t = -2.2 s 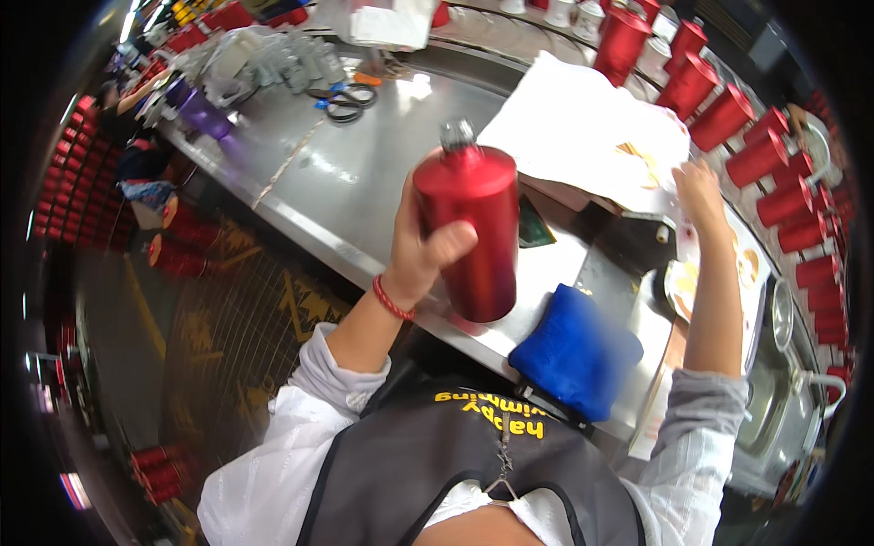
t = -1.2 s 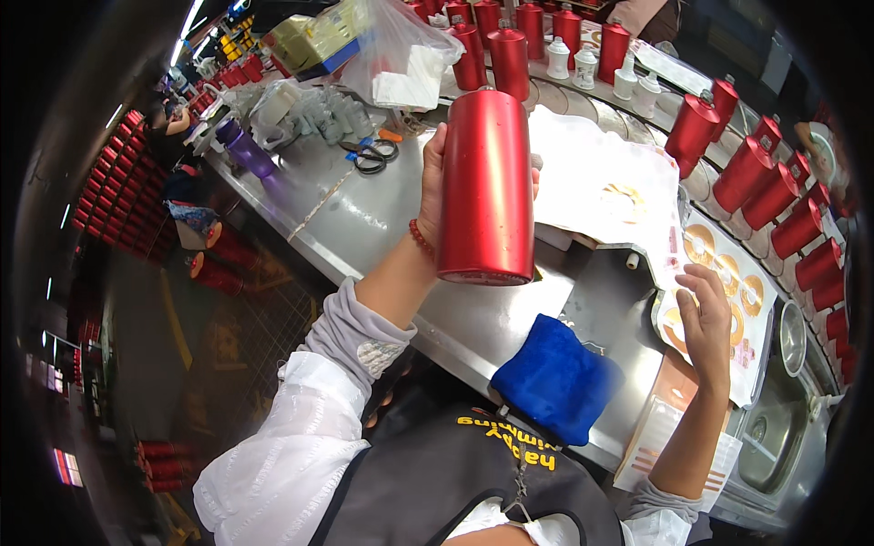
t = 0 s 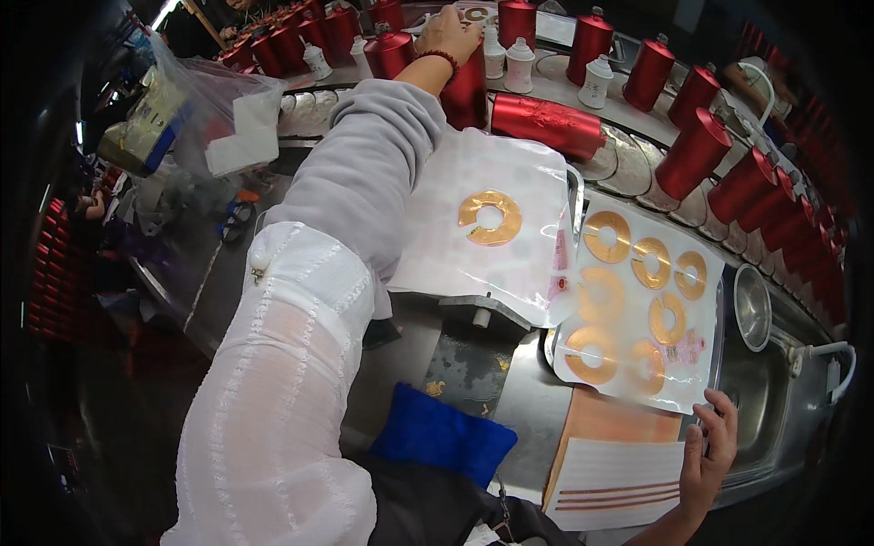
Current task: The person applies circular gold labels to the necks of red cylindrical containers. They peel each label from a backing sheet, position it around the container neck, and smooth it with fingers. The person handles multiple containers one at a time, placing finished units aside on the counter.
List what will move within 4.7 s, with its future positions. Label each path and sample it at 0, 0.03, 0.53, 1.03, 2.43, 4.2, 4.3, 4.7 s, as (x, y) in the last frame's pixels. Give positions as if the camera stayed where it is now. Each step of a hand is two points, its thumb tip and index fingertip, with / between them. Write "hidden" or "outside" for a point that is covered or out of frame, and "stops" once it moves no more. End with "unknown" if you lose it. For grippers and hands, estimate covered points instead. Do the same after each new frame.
red bottle: (464, 90) (464, 89) (507, 57) (260, 170) (242, 206) stops
red bottle: (392, 60) (392, 60) (392, 60) (392, 60) (282, 307) (278, 333) (278, 333) (279, 322)
left hand: (480, 26)/(454, 7) (479, 28)/(454, 13) outside (220, 124)/(215, 124) (320, 350)/(229, 272) unknown
right hand: (696, 429)/(698, 415) (696, 427)/(697, 412) (720, 429)/(719, 414) (593, 95)/(581, 67) (258, 293)/(244, 253) (302, 357)/(284, 291) (301, 359)/(296, 289) (279, 354)/(303, 279)

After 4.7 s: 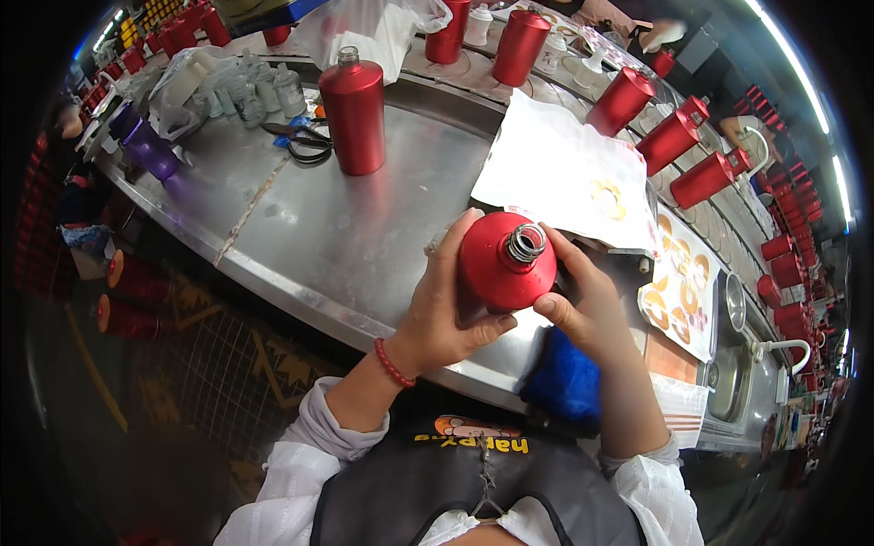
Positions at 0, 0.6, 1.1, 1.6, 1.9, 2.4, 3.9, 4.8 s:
red bottle: (503, 266) (502, 296) (497, 310) (469, 317) (500, 314) (489, 306) (556, 331) (514, 289)
gold ring label: (608, 201) (608, 201) (608, 201) (634, 205) (633, 206) (646, 171) (639, 250) (539, 286)
dark green scraper card: (535, 274) (535, 274) (535, 274) (535, 274) (535, 274) (535, 274) (609, 246) hidden
left hand: (515, 322)/(463, 213) (528, 351)/(454, 256) (530, 366)/(449, 279) (505, 371)/(434, 289) (531, 370)/(470, 284) (526, 364)/(447, 272) (571, 352)/(553, 254) (489, 269)/(481, 242)
right hand: (525, 302)/(542, 224) (586, 308)/(579, 257) (639, 212)/(619, 193) (648, 203)/(645, 197) (637, 209)/(652, 216) (651, 156)/(647, 158) (642, 229)/(615, 223) (565, 286)/(566, 267)

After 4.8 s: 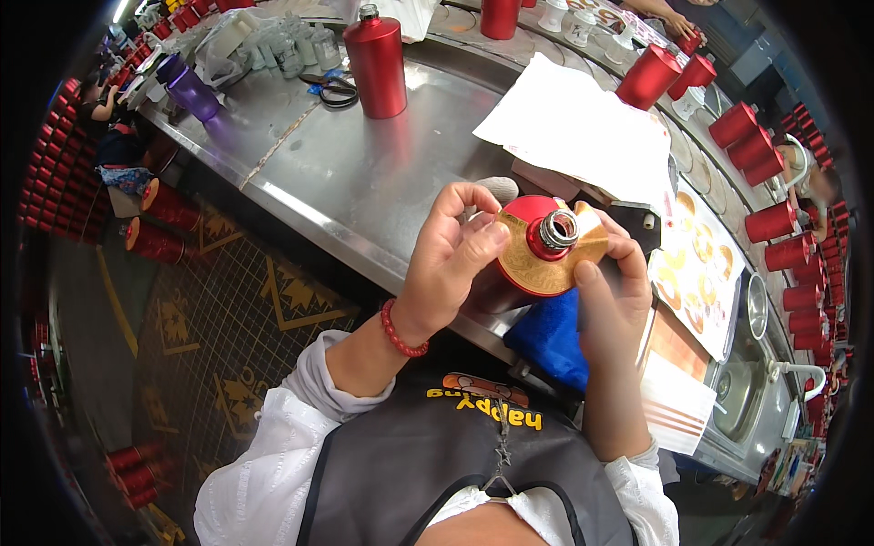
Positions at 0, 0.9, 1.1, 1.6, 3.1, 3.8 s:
red bottle: (526, 257) (534, 241) (539, 240) (536, 239) (547, 238) (545, 242)
left hand: (500, 231)/(497, 203) (512, 228)/(521, 184) (524, 235)/(527, 183) (526, 230)/(531, 185) (550, 259)/(541, 184) (531, 223)/(548, 192)
right hand: (580, 264)/(585, 244) (564, 253)/(576, 214) (566, 253)/(579, 213) (568, 249)/(579, 211) (573, 247)/(581, 208) (570, 261)/(587, 214)

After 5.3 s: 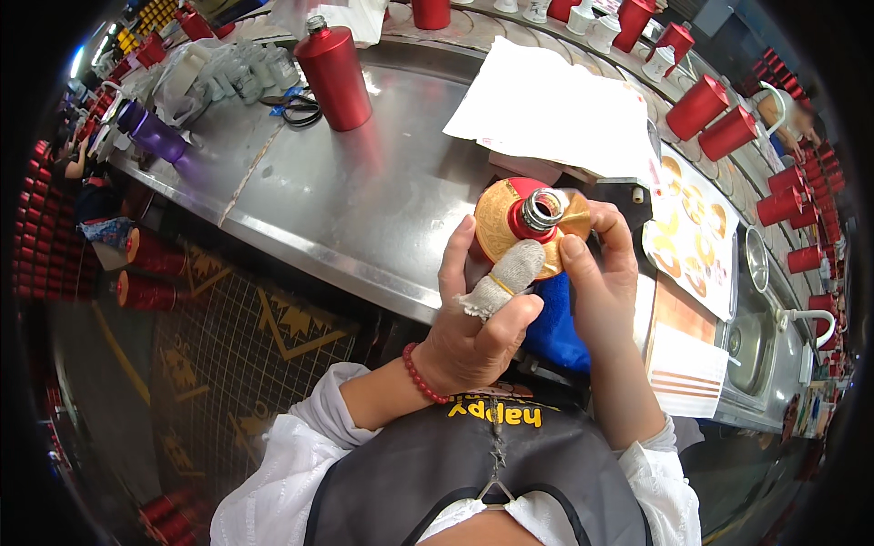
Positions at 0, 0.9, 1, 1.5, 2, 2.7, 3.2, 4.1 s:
red bottle: (524, 235) (531, 233) (529, 235) (531, 232) (532, 231) (536, 236) (540, 233) (505, 261)
gold ring label: (529, 233) (535, 231) (533, 232) (534, 226) (534, 228) (537, 231) (538, 227) (512, 249)
left hand: (522, 294)/(536, 293) (523, 296)/(541, 300) (529, 299)/(554, 299) (544, 297)/(557, 294) (535, 297)/(543, 296) (539, 298)/(523, 284) (559, 310)/(558, 281) (473, 261)/(483, 195)
right hand: (565, 238)/(567, 225) (565, 227)/(565, 211) (564, 226)/(566, 211) (560, 235)/(567, 213) (568, 222)/(573, 214) (572, 224)/(583, 228) (572, 225)/(582, 227) (558, 272)/(561, 213)

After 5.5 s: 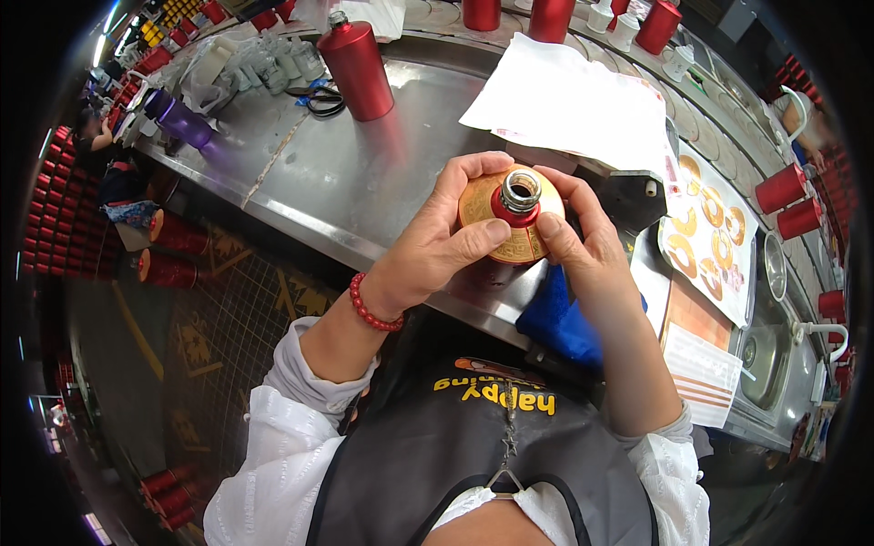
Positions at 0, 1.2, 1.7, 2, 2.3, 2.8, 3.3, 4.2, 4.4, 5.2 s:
dark green scraper card: hidden (580, 270) (571, 280) (551, 286) (575, 241) (577, 245) (578, 249) (575, 238) stops
left hand: (510, 226)/(505, 162) (471, 239)/(471, 224) (472, 241)/(474, 228) (462, 243)/(475, 231) (466, 227)/(482, 199) (513, 246)/(492, 180) (507, 245)/(495, 180) (510, 248)/(492, 178) (514, 251)/(495, 178) (516, 254)/(495, 178)
right hand: (538, 214)/(536, 180) (596, 245)/(586, 216) (583, 259)/(581, 224) (571, 269)/(558, 228) (576, 254)/(563, 193) (564, 256)/(557, 198) (539, 245)/(550, 186) (543, 232)/(549, 186) (535, 243)/(548, 183) (535, 240)/(548, 185)

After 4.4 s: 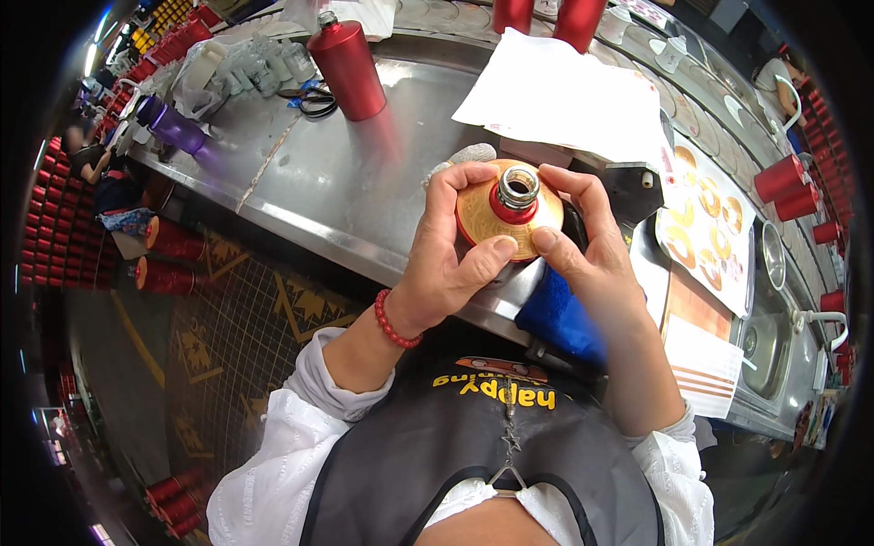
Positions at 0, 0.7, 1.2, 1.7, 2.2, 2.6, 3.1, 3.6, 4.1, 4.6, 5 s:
left hand: (511, 242)/(489, 171) (513, 245)/(490, 170) (525, 269)/(489, 173) (490, 242)/(477, 196) (498, 252)/(491, 241) (502, 259)/(491, 243) (485, 247)/(474, 178) (484, 232)/(493, 177) (464, 202)/(494, 172) (464, 192)/(487, 164) (471, 208)/(496, 165)
right hand: (531, 233)/(543, 174) (531, 231)/(542, 176) (534, 263)/(545, 177) (539, 250)/(544, 175) (548, 256)/(543, 173) (533, 243)/(544, 173) (549, 232)/(544, 178) (522, 246)/(537, 182) (527, 245)/(538, 175) (530, 233)/(528, 184) (535, 235)/(530, 184)

